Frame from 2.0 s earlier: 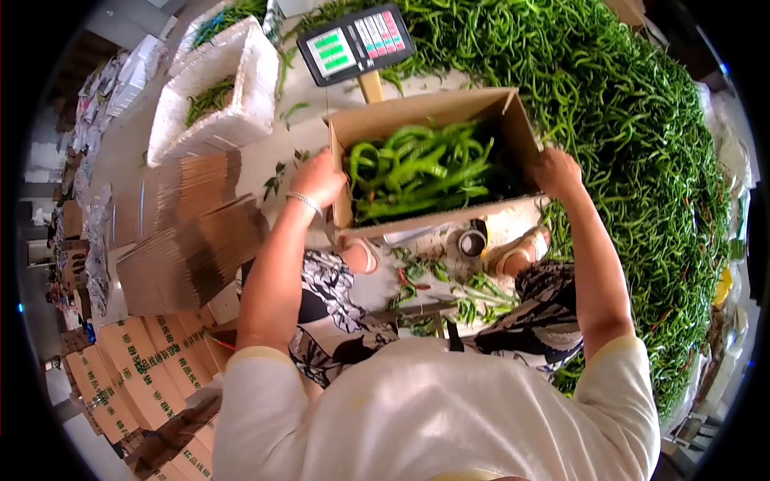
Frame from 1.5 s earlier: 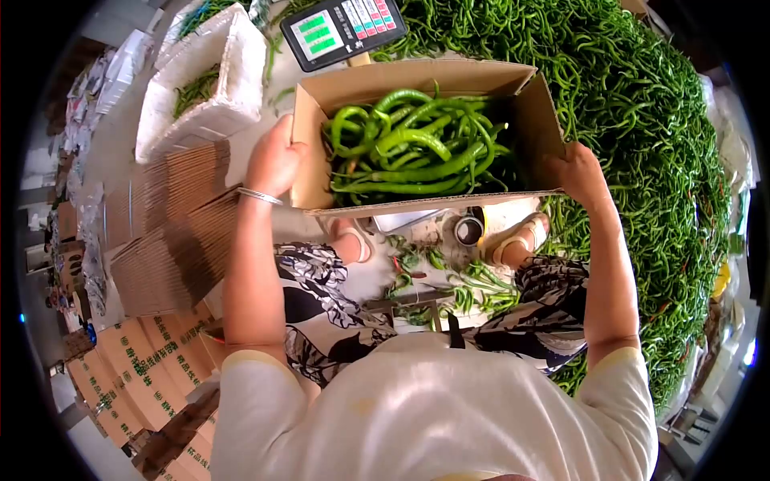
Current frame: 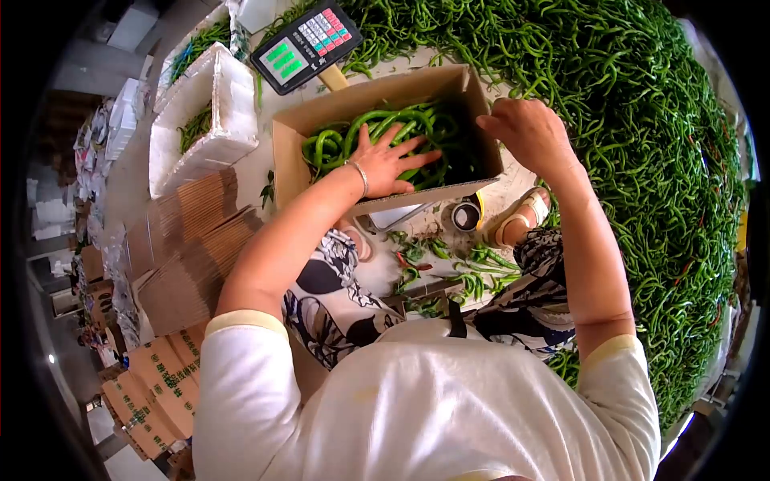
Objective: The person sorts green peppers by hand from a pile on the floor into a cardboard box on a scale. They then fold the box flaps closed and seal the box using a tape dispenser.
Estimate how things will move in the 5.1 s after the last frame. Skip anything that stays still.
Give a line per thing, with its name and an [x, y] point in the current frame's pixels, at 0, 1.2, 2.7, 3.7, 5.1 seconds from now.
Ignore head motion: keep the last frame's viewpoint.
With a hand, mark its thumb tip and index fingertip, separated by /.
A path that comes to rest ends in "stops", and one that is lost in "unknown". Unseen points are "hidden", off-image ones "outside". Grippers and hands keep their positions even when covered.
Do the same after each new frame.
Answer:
left hand: [408, 189]/[436, 155] [422, 152]/[420, 142] [364, 177]/[363, 142] [413, 169]/[429, 138] [377, 174]/[379, 134]
right hand: [482, 120]/[505, 126] [491, 94]/[508, 97] [519, 123]/[535, 128] [522, 138]/[539, 139] [430, 171]/[451, 172]

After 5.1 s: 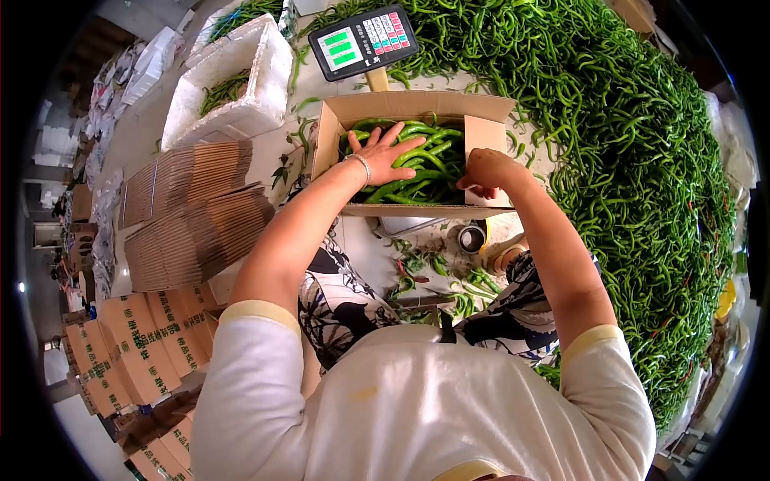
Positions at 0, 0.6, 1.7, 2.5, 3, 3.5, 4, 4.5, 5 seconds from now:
left hand: [411, 177]/[421, 142] [410, 183]/[417, 149] [380, 181]/[365, 177] [391, 179]/[373, 137] [396, 160]/[376, 129] [416, 170]/[408, 141] [405, 161]/[403, 133] [406, 154]/[404, 130] [396, 158]/[388, 147]
right hand: [462, 186]/[481, 191] [458, 190]/[478, 194] [451, 187]/[477, 193] [446, 185]/[460, 140] [438, 178]/[445, 142] [451, 161]/[476, 125] [473, 194]/[490, 205] [483, 119]/[495, 96] [435, 169]/[449, 134]

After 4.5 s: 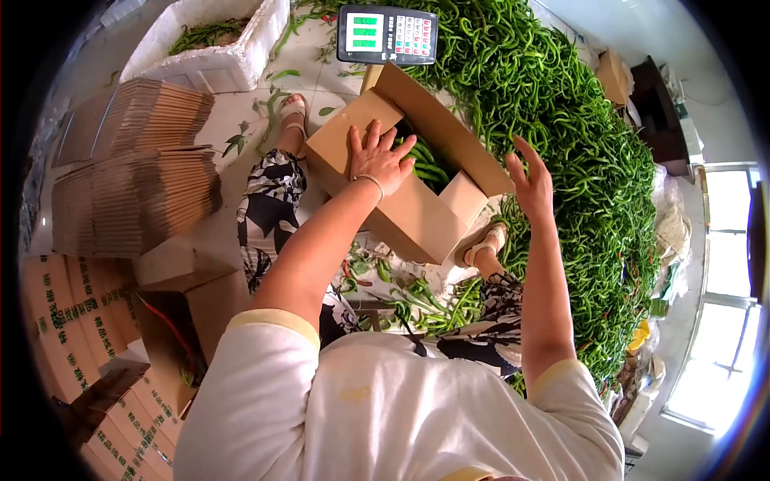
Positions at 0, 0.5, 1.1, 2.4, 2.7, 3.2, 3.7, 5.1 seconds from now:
brown cardboard box: [407, 166] [394, 173] [394, 178] [387, 178] [382, 179] [396, 178] [400, 185] [394, 178]
yellow tape dispenser: [422, 248] [422, 248] [422, 248] [422, 248] [422, 248] [422, 248] [422, 248] [481, 134]
left hand: [409, 160]/[411, 136] [403, 162]/[396, 148] [389, 150]/[380, 132] [404, 160]/[405, 136] [401, 161]/[401, 141] [404, 161]/[410, 138] [410, 163]/[416, 140] [405, 157]/[407, 133]
right hand: [509, 156]/[518, 139] [443, 184]/[456, 154] [420, 212]/[433, 174] [335, 37]/outside [310, 117]/[310, 101] [415, 194]/[423, 159] [431, 255]/[440, 255] [469, 154]/[494, 140]

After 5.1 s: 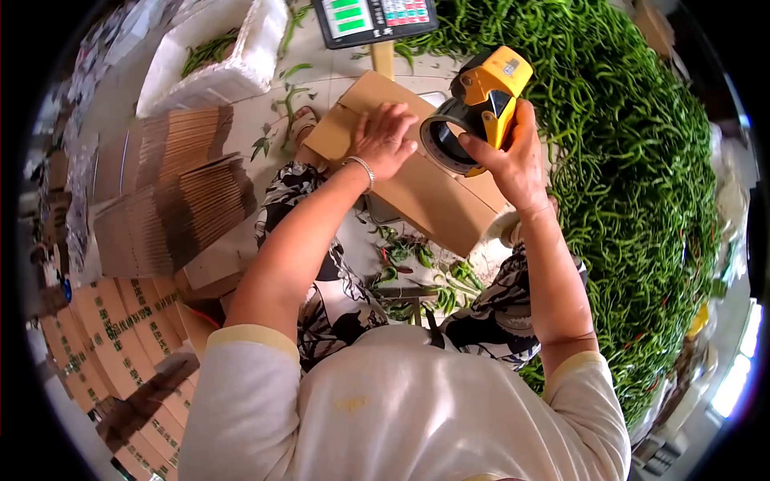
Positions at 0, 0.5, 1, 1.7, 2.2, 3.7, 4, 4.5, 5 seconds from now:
brown cardboard box: [411, 166] [402, 166] [400, 166] [381, 164] [381, 164] [417, 171] [421, 175] [417, 170] [415, 169]
yellow tape dispenser: [479, 111] [425, 130] [421, 123] [416, 137] [398, 133] [398, 141] [393, 143] [509, 218] [507, 221]
left hand: [413, 143]/[412, 116] [388, 135]/[404, 106] [396, 143]/[408, 117] [367, 111]/[379, 114] [361, 103]/[371, 104] [342, 137]/[343, 144] [384, 79]/[374, 64] [415, 103]/[402, 86] [437, 118]/[426, 95]
right hand: [465, 140]/[501, 115] [408, 166]/[441, 126] [413, 159]/[442, 126] [407, 175]/[432, 127] [401, 173]/[415, 101] [406, 177]/[398, 129] [403, 180]/[397, 136] [518, 254]/[515, 209] [514, 255]/[512, 214]

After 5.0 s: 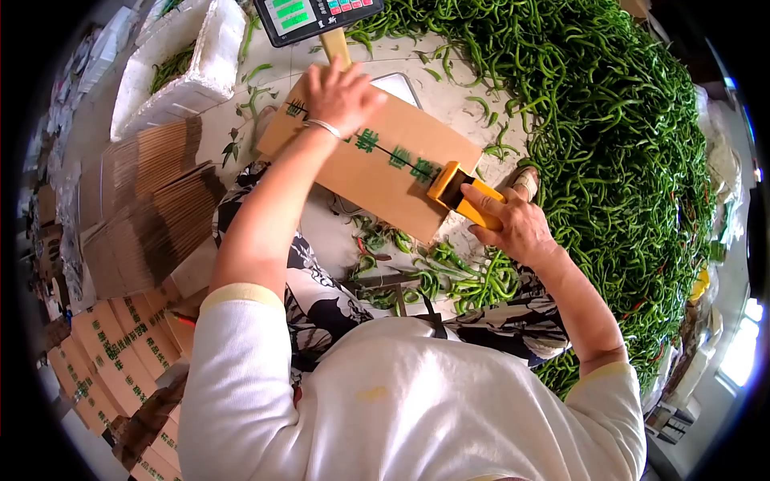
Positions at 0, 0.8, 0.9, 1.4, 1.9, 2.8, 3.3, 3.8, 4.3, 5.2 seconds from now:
yellow tape dispenser: [466, 196] [495, 236] [490, 235] [456, 210] [467, 227] [484, 195] [402, 310] [406, 320] [391, 298] [411, 217]
left hand: [383, 98]/[370, 77] [417, 114]/[409, 103] [417, 114]/[409, 102] [419, 112]/[412, 100] [419, 111]/[412, 97] [273, 158]/[260, 149] [366, 277]/[383, 273] [375, 289]/[390, 288] [374, 251]/[386, 253] [333, 116]/[340, 114]
right hand: [478, 232]/[469, 188] [500, 266]/[495, 233] [495, 257]/[488, 227] [455, 222]/[453, 200] [434, 215]/[438, 207] [480, 193]/[507, 189] [407, 335]/[430, 303] [412, 344]/[432, 313] [399, 330]/[408, 286] [412, 249]/[419, 205]

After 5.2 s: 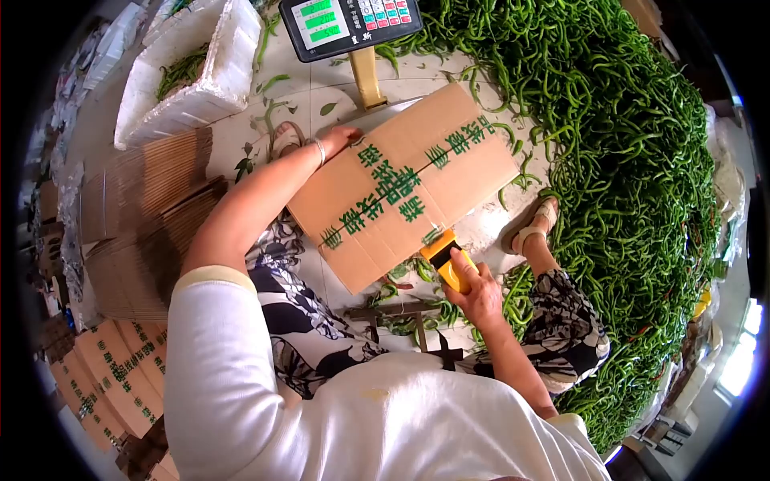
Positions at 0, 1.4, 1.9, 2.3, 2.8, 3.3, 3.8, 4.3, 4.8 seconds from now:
brown cardboard box: [402, 185] [396, 171] [421, 204] [427, 210] [387, 169] [352, 159] [357, 140] [349, 139] [363, 132]
yellow tape dispenser: [448, 261] [459, 257] [486, 278] [489, 283] [409, 188] [349, 137] [361, 158] [344, 138] [342, 138]
left hand: [361, 142]/[368, 138] [376, 111]/[357, 125] [399, 159]/[370, 179] [402, 165]/[382, 181] [324, 120]/[319, 121] [364, 216]/[335, 167] [360, 212]/[332, 163] [336, 189]/[304, 132] [358, 198]/[370, 200]
right hand: [447, 292]/[457, 249] [457, 292]/[466, 249] [480, 305]/[492, 269] [483, 313]/[496, 277] [415, 230]/[420, 175] [330, 150]/[340, 118] [353, 178]/[355, 138] [314, 133]/[341, 109] [314, 140]/[334, 106]

